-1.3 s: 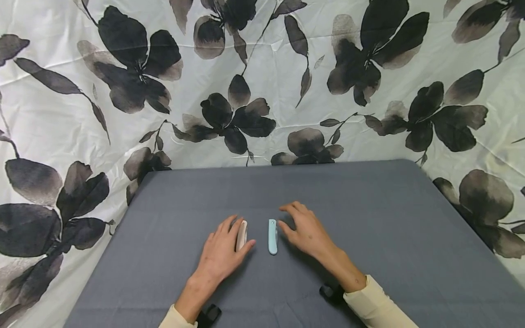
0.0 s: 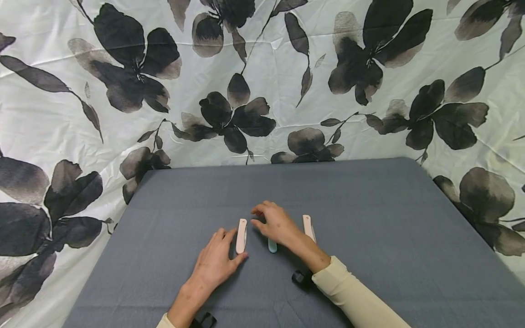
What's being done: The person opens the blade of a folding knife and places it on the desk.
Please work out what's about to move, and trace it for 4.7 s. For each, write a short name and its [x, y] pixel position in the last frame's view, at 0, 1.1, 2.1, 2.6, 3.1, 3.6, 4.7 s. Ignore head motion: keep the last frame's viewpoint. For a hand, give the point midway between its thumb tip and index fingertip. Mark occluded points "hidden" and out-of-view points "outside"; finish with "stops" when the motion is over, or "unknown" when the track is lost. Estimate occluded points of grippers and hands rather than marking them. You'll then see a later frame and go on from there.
left hand: [247, 244] [245, 250] [245, 235] [245, 233] [240, 225] stops
right hand: [257, 218] [245, 228] [247, 218] [245, 217] [243, 215] [241, 218] [246, 221]

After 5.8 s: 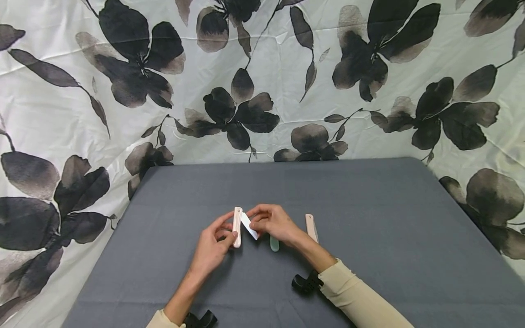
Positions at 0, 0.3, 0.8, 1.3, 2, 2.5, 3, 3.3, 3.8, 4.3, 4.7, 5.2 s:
left hand: [242, 224] [243, 225] [242, 225] [242, 227] [242, 229] [241, 231] [242, 231] [241, 233] [241, 236] [241, 237] stops

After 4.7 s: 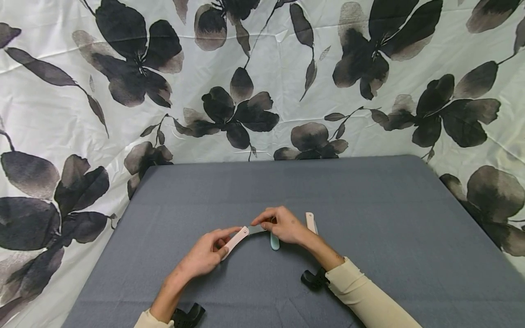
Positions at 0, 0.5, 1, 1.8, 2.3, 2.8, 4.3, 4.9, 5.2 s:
left hand: [242, 239] [242, 241] [243, 243] [246, 240] [248, 245] [250, 246] [247, 248] [249, 238] [259, 237]
right hand: [262, 226] [261, 227] [262, 229] [264, 216] [267, 204] [263, 202] [251, 211] [263, 202] [272, 201]

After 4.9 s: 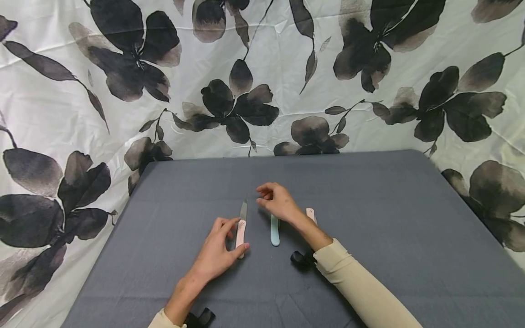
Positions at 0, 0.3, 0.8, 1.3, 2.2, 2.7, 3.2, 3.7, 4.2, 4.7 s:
light blue folding knife: [275, 229] [275, 229] [275, 229] [275, 229] [275, 230] [276, 231] [275, 223] [274, 217] [270, 216] [270, 220]
left hand: [250, 233] [260, 231] [270, 233] [277, 236] [282, 243] [280, 241] [278, 232] [278, 224] [272, 216] [273, 217]
right hand: [263, 197] [273, 196] [278, 201] [280, 209] [281, 218] [281, 220] [279, 212] [278, 206] [275, 205] [274, 207]

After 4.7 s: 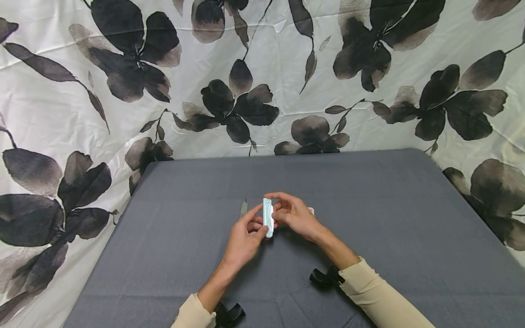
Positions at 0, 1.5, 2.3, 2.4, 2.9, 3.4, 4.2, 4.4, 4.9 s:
right hand: [273, 206] [277, 208] [278, 211] [277, 212] [278, 214] [281, 213] [286, 212] stops

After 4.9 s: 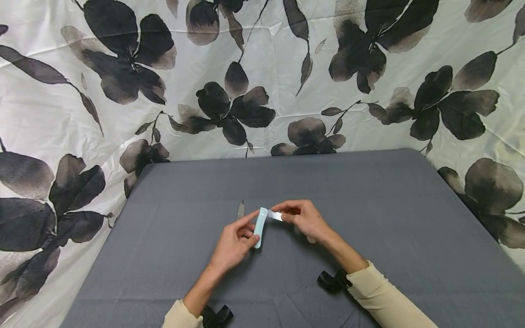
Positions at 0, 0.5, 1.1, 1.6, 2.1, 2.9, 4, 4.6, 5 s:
light blue folding knife: [263, 223] [264, 226] [264, 227] [264, 228] [266, 228] [267, 230] [270, 233] [272, 225] [271, 225]
left hand: [266, 225] [266, 230] [265, 232] [265, 235] [266, 235] [266, 238] [268, 242] [273, 238] [275, 241]
right hand: [283, 213] [283, 215] [283, 216] [284, 217] [284, 217] [284, 219] [284, 221] [286, 200] [283, 199]

